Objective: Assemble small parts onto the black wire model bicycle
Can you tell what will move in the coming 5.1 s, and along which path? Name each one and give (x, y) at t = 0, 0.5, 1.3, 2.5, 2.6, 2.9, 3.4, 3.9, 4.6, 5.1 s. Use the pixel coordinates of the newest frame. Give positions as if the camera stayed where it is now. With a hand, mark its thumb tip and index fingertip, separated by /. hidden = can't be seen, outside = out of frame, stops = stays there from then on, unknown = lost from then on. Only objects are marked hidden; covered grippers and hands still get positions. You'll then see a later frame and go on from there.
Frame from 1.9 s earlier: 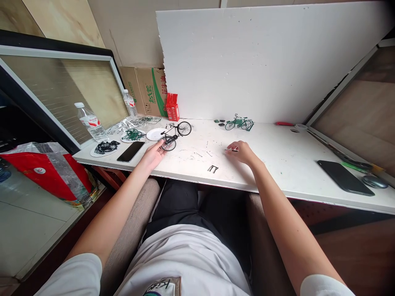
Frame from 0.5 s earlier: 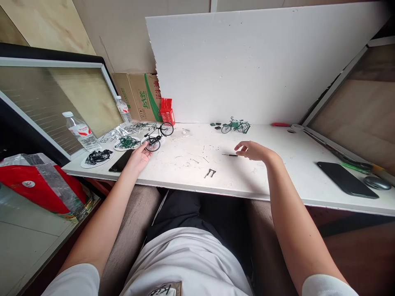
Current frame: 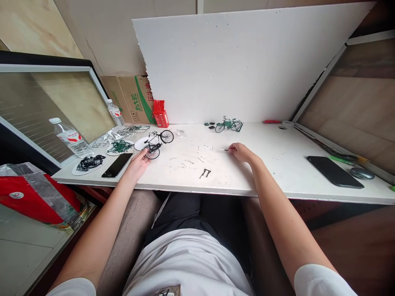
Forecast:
black wire model bicycle: (159, 144) (160, 145) (163, 147) (185, 151) (186, 152) stops
left hand: (148, 150)/(147, 148) (149, 150)/(149, 149) (152, 151)/(152, 150) (176, 152)/(177, 154) (177, 152)/(177, 154) (177, 152)/(177, 154) (177, 152)/(177, 154) stops
right hand: (231, 151)/(229, 153) (228, 151)/(226, 150) (196, 167)/(194, 171) (195, 166)/(188, 163) (193, 166)/(188, 164) (193, 166)/(186, 164) (190, 166)/(188, 166) (182, 160)/(180, 159) (183, 161)/(178, 160) (182, 160)/(184, 162)

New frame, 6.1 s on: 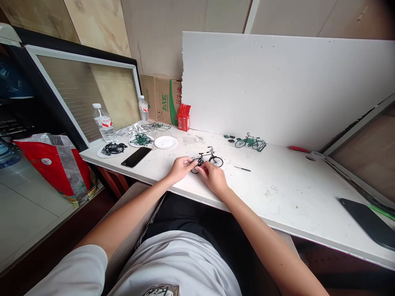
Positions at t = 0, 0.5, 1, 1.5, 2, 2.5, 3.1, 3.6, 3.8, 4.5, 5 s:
right hand: (197, 168)/(201, 170) (202, 168)/(196, 168) (199, 168)/(202, 171) (199, 167)/(203, 175) (199, 168)/(202, 177) (199, 169)/(201, 172) (199, 167)/(203, 177) stops

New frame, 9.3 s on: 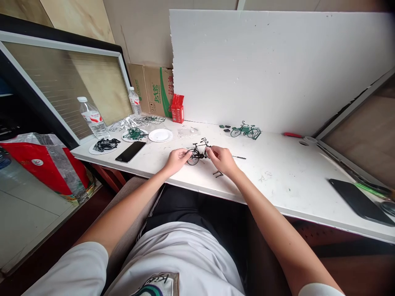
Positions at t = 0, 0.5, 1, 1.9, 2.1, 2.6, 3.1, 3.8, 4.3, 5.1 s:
right hand: (207, 149)/(209, 159) (216, 163)/(218, 163) (200, 156)/(200, 155) (199, 158)/(201, 159) (199, 157)/(201, 160) (199, 156)/(201, 161) (199, 157)/(201, 163) (200, 156)/(201, 158) stops

